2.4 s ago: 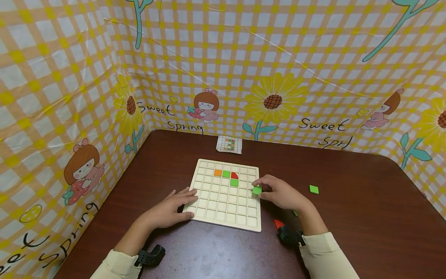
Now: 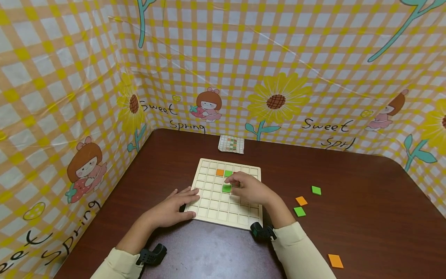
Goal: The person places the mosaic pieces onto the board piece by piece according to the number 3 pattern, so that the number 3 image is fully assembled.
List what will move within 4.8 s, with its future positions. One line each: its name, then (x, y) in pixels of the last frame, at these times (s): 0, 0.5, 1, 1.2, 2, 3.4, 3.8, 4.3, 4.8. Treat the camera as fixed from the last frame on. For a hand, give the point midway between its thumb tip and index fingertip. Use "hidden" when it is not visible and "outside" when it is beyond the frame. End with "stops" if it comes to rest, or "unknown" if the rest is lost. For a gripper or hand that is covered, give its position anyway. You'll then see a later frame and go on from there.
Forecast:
orange square tile: (301, 201) (301, 201) (301, 201) (301, 201) (303, 200) (286, 191) (272, 188) (256, 186) (243, 186)
right hand: (240, 186) (269, 186) (300, 190) (308, 193) (309, 198) (295, 190) (281, 186) (267, 184) (254, 184)

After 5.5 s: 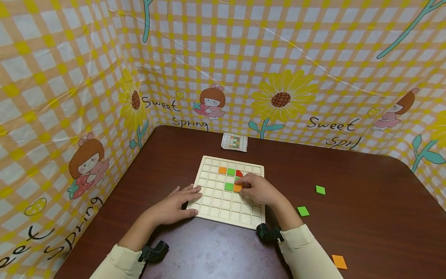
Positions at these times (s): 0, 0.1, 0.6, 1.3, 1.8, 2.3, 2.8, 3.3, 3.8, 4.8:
green square tile: (321, 190) (321, 190) (321, 190) (321, 190) (321, 190) (321, 190) (321, 191) (318, 190) (299, 185) (256, 184)
right hand: (249, 187) (249, 187) (252, 184) (310, 179) (330, 185) (332, 187) (331, 189) (327, 189) (309, 184) (267, 184)

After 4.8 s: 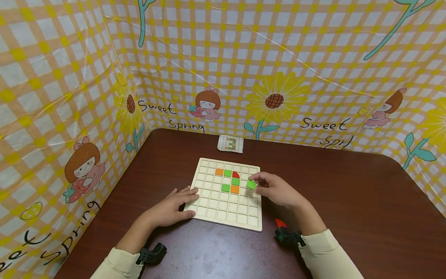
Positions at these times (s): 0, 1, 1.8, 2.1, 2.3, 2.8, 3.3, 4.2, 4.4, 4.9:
green square tile: (252, 184) (234, 198) stops
green square tile: (298, 210) (298, 210) (298, 210) (298, 210) (298, 210) (298, 209) (298, 210) (285, 201) (276, 199) (255, 199)
right hand: (263, 184) (246, 196) (268, 190) (286, 193) (294, 194) (306, 205) (305, 206) (294, 200) (286, 198) (265, 198)

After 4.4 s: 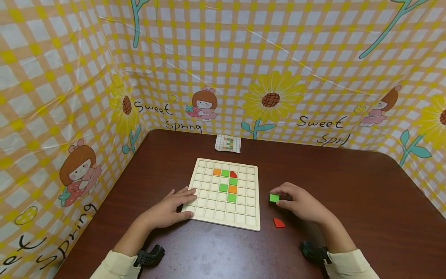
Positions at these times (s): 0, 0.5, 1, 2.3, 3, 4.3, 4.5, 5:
green square tile: (274, 198) (253, 198) (235, 198) (221, 205) stops
right hand: (284, 197) (263, 197) (246, 198) (233, 203) (266, 205) (291, 220) (289, 221) (284, 218)

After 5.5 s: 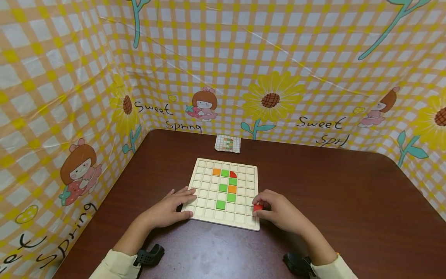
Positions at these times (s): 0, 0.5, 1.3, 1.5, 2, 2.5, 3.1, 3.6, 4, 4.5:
red quarter-circle tile: (258, 208) (237, 203) (230, 204) stops
orange square tile: (334, 257) (334, 257) (334, 257) (334, 257) (334, 257) (334, 257) (334, 256) (334, 251) (334, 248) (317, 234)
right hand: (265, 209) (245, 204) (239, 205) (240, 205) (257, 205) (306, 213) (339, 244) (338, 246) (338, 245) (322, 232)

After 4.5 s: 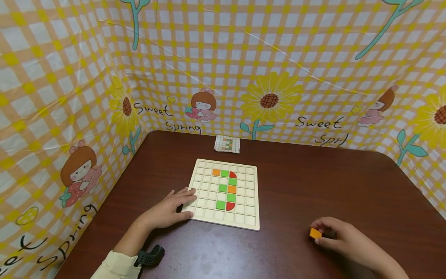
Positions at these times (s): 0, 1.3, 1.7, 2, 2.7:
orange square tile: (316, 233) (250, 200) (230, 199) (219, 199) (211, 202)
right hand: (321, 231) (259, 198) (240, 197) (228, 197) (221, 201)

